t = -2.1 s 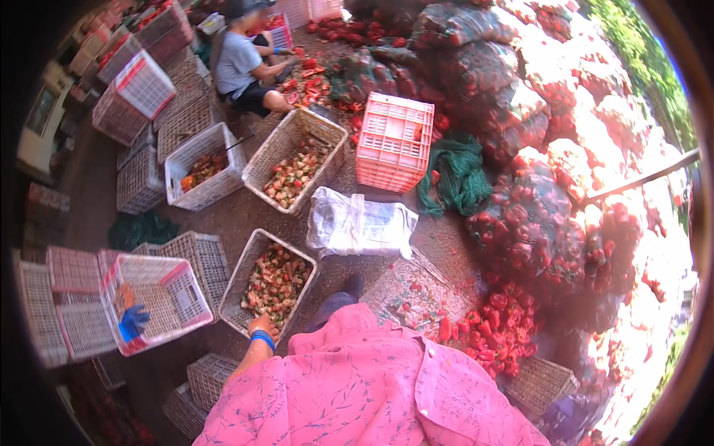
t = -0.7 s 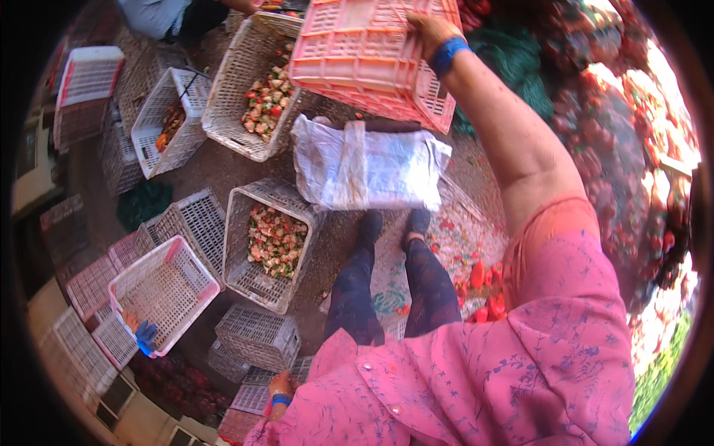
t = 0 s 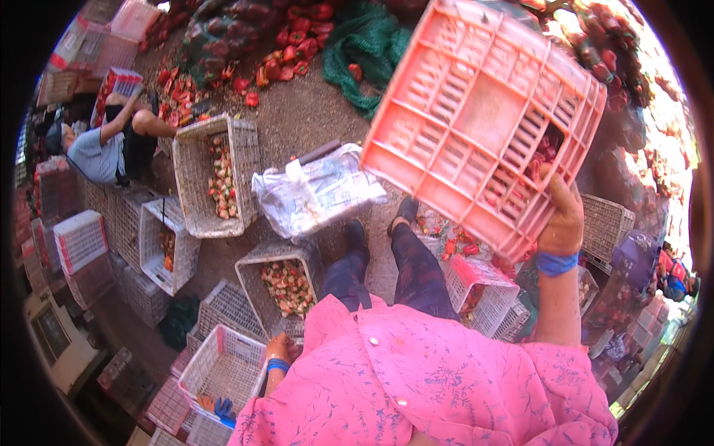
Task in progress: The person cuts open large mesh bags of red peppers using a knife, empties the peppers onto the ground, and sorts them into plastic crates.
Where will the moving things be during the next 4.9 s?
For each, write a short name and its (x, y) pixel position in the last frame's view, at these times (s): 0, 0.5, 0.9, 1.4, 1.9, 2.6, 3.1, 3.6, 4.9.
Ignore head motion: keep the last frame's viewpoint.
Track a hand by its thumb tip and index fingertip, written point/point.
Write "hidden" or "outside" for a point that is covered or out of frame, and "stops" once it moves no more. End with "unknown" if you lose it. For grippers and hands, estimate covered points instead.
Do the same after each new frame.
pink plastic crate: (482, 128) (529, 254) (514, 274) (490, 305) (419, 320) (425, 282) (434, 273) (434, 273) (431, 281)
left hand: (286, 338)/(285, 342) (293, 254)/(292, 258) (336, 180)/(328, 183) (401, 85)/(394, 87) (427, 77)/(419, 77) (443, 110)/(437, 107) (421, 123)/(417, 104) (406, 109)/(396, 117) (437, 237)/(434, 221)
right hand: (558, 175)/(546, 166) (552, 285)/(551, 278) (525, 322)/(520, 319) (491, 347)/(487, 348) (421, 362)/(412, 360) (417, 259)/(411, 267) (428, 246)/(421, 251) (388, 253)/(380, 256) (375, 285)/(368, 275)

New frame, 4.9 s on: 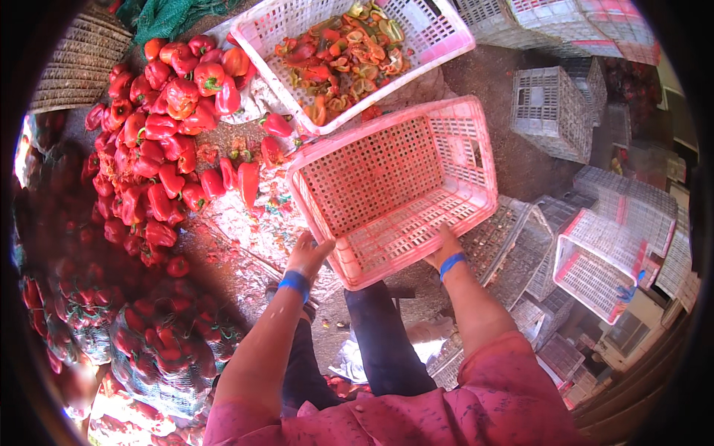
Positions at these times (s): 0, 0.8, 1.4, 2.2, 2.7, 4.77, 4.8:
pink plastic crate: (393, 190) (398, 186) (358, 205) (359, 213) (353, 203) (361, 176) (361, 176)
left hand: (331, 242)/(312, 238) (330, 213)/(317, 217) (291, 257)/(283, 251) (301, 253)/(299, 250) (300, 254)/(298, 253) (216, 352)/(198, 354) (210, 343)/(189, 346)
right hand: (444, 223)/(434, 224) (466, 218)/(464, 215) (420, 238)/(420, 230) (428, 225)/(426, 226) (425, 228)/(422, 228) (512, 227)/(523, 220) (515, 225)/(528, 216)

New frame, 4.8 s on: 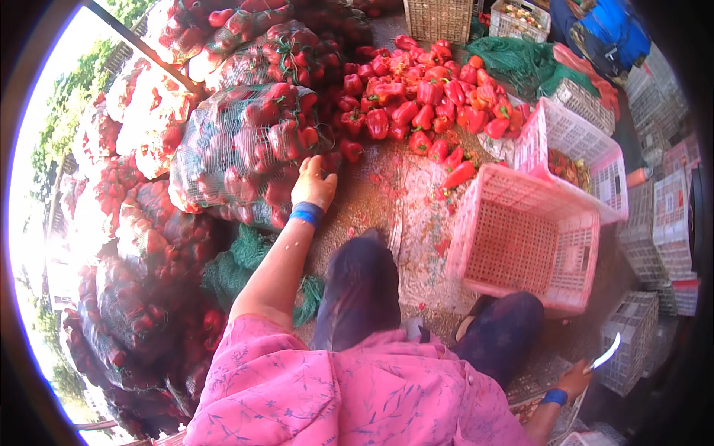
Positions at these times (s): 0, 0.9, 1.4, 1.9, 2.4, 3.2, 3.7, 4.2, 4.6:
curved-blade knife: (604, 356) (315, 126) (342, 140) (361, 161) (335, 157) (327, 161) (393, 162) (331, 128) (315, 126)
left hand: (332, 177)/(315, 156) (323, 150)/(317, 152) (330, 174)/(319, 172) (327, 178)/(322, 172) (316, 169)/(313, 166) (312, 168)/(301, 161) (320, 180)/(317, 174) (325, 189)/(323, 184) (321, 195)/(317, 187)
right hand: (578, 363)/(590, 363) (334, 120)/(330, 117) (356, 148)/(358, 143) (370, 174)/(374, 170) (342, 170)/(348, 170) (337, 170)/(341, 170) (399, 174)/(405, 174) (325, 142)/(327, 151) (310, 140)/(314, 150)

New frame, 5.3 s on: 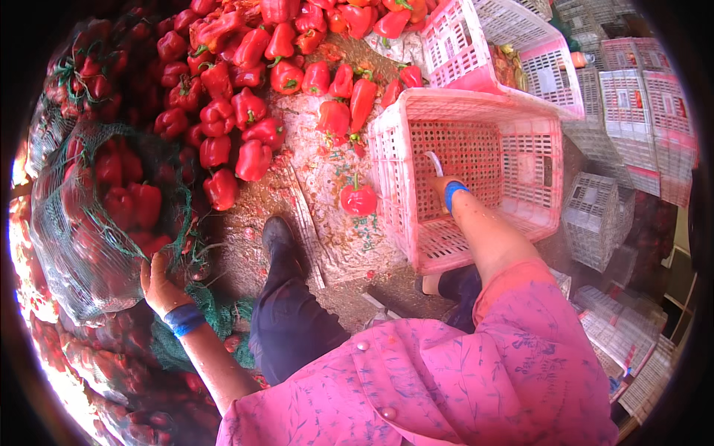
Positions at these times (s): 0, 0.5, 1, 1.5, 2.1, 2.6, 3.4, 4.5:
green mesh bag of red peppers: (109, 221) (104, 227) (96, 231) (81, 250) (118, 239) (115, 236) (187, 210) (170, 253)
left hand: (155, 255)/(147, 255) (156, 258)/(156, 259) (175, 247)/(179, 253) (178, 268)/(169, 248) (307, 214)/(296, 217) (253, 213)/(246, 211) (391, 130)/(390, 127) (269, 357)/(270, 358)
right hand: (426, 183)/(429, 195) (468, 100)/(469, 94) (96, 201)/(105, 207) (59, 271)/(83, 298) (235, 157)/(266, 199) (196, 158)/(218, 201) (394, 38)/(391, 56) (347, 41)/(372, 28)

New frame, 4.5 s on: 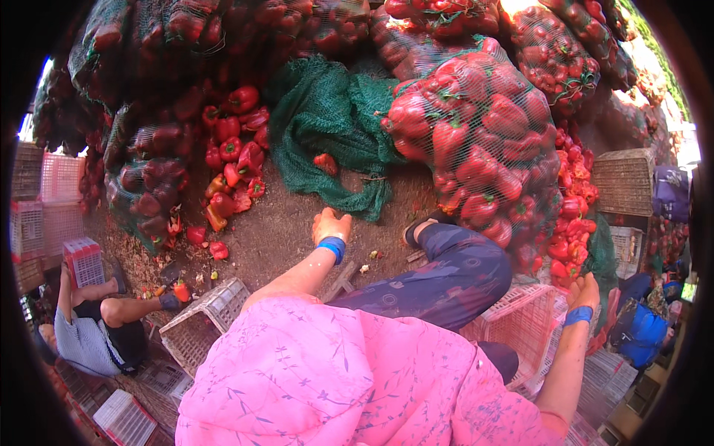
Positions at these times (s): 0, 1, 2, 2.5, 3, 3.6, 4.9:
green mesh bag of red peppers: (477, 151) (477, 151) (450, 134) (470, 147) (525, 169) (546, 196) (601, 307)
left hand: (347, 217)/(332, 214) (369, 144)/(363, 142) (426, 83)/(415, 77) (398, 90)/(393, 83) (522, 170)/(519, 162) (557, 197)/(552, 198) (630, 332)/(623, 325)
right hand: (592, 272)/(587, 274) (585, 269)/(580, 266) (457, 64)/(443, 59) (452, 69)/(441, 66) (566, 145)/(563, 149) (592, 193)/(583, 185) (618, 350)/(635, 336)

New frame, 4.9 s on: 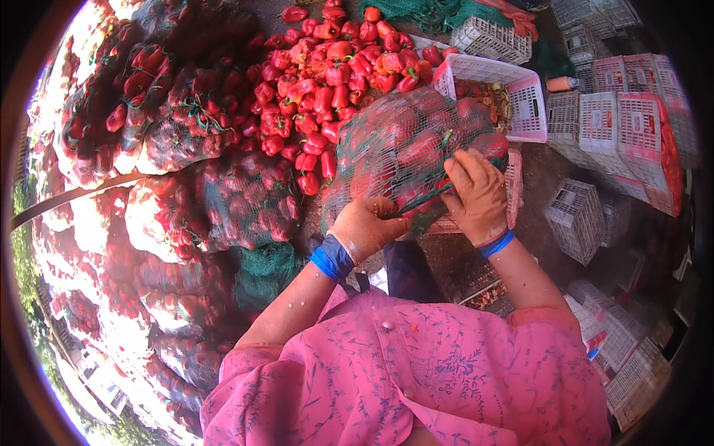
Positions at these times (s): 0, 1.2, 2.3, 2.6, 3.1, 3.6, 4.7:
green mesh bag of red peppers: (411, 156) (397, 168) (337, 200) (341, 201) (336, 183) (342, 174) (358, 178)
left hand: (403, 228)/(396, 223) (350, 251)/(351, 237) (293, 219)/(293, 209) (286, 235)/(287, 223) (333, 181)/(333, 165) (313, 248)/(275, 218) (339, 238)/(332, 237)
right hand: (448, 196)/(446, 165) (383, 210)/(388, 205) (360, 183)/(364, 164) (409, 223)/(418, 158) (301, 235)/(292, 211) (329, 213)/(331, 215) (348, 221)/(354, 223)

